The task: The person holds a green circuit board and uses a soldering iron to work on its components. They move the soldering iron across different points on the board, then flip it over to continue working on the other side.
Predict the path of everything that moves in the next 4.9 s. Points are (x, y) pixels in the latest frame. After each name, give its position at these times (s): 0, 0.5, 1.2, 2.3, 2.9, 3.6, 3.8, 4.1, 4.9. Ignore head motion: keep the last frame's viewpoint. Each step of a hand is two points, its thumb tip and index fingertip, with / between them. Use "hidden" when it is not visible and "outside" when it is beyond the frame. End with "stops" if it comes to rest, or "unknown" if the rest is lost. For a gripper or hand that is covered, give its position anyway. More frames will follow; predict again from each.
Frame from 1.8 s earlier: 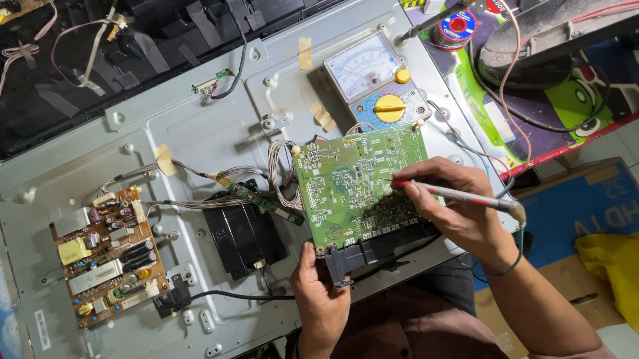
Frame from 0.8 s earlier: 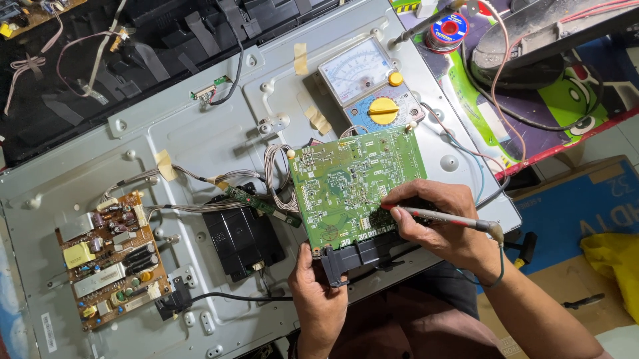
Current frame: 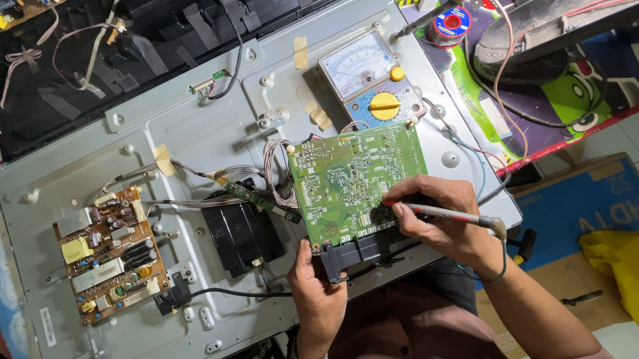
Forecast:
red and grey test probe: (441, 212) (441, 212) (440, 211) (443, 193) (440, 166) (435, 163) (435, 164) (447, 203) (439, 224)
left hand: (336, 262)/(331, 244) (336, 264)/(333, 249) (336, 263)/(331, 245) (341, 264)/(332, 251) (340, 266)/(328, 246) (335, 266)/(328, 261) (332, 269)/(327, 262) (337, 267)/(327, 246) (340, 264)/(336, 254)
right hand: (398, 204)/(388, 199) (397, 204)/(389, 199) (396, 204)/(388, 200) (400, 183)/(389, 177) (396, 171)/(390, 165) (404, 174)/(392, 163) (398, 172)/(389, 161) (400, 198)/(396, 189) (395, 211)/(388, 204)

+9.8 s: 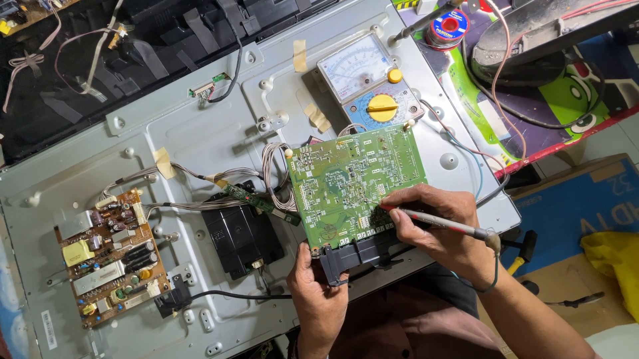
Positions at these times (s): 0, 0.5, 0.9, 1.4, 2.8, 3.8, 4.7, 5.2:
red and grey test probe: (437, 220) (437, 220) (436, 220) (430, 214) (432, 214) (429, 212) (427, 211) (439, 171)
right hand: (393, 210)/(386, 204) (393, 210)/(384, 205) (394, 210)/(384, 205) (386, 204)/(379, 196) (390, 202)/(383, 195) (386, 200)/(379, 192) (385, 199)/(376, 192) (397, 174)/(395, 165)

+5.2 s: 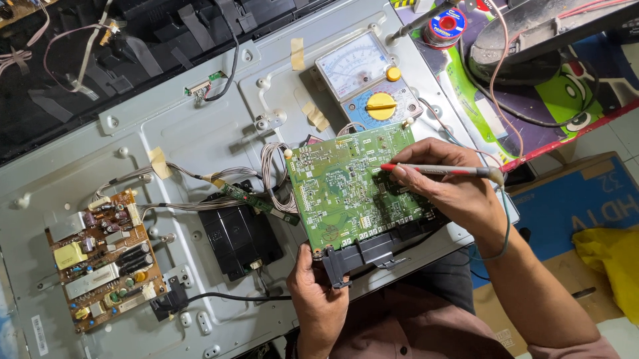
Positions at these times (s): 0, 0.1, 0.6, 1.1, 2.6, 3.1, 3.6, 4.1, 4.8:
red and grey test probe: (439, 170) (437, 166) (436, 164) (436, 165) (433, 216) (432, 215) (436, 213) (436, 204) (434, 202)
left hand: (337, 267)/(333, 257) (337, 269)/(332, 254) (337, 268)/(334, 262) (337, 269)/(333, 261) (333, 273)/(331, 269) (330, 276)/(330, 270) (337, 269)/(337, 261) (336, 269)/(335, 259) (337, 271)/(332, 254)
right hand: (397, 172)/(396, 164) (405, 172)/(397, 162) (397, 171)/(394, 164) (408, 171)/(396, 163) (393, 205)/(387, 191) (395, 205)/(386, 191) (394, 200)/(385, 191) (391, 194)/(383, 189) (391, 193)/(382, 191)

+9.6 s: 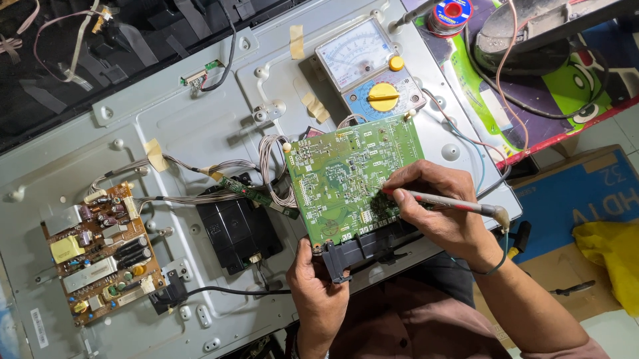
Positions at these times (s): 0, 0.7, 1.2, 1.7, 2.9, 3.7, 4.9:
red and grey test probe: (441, 200) (440, 199) (440, 204) (423, 203) stops
right hand: (395, 190)/(389, 188) (395, 188)/(389, 187) (392, 193)/(385, 187) (377, 199)/(369, 193) stops

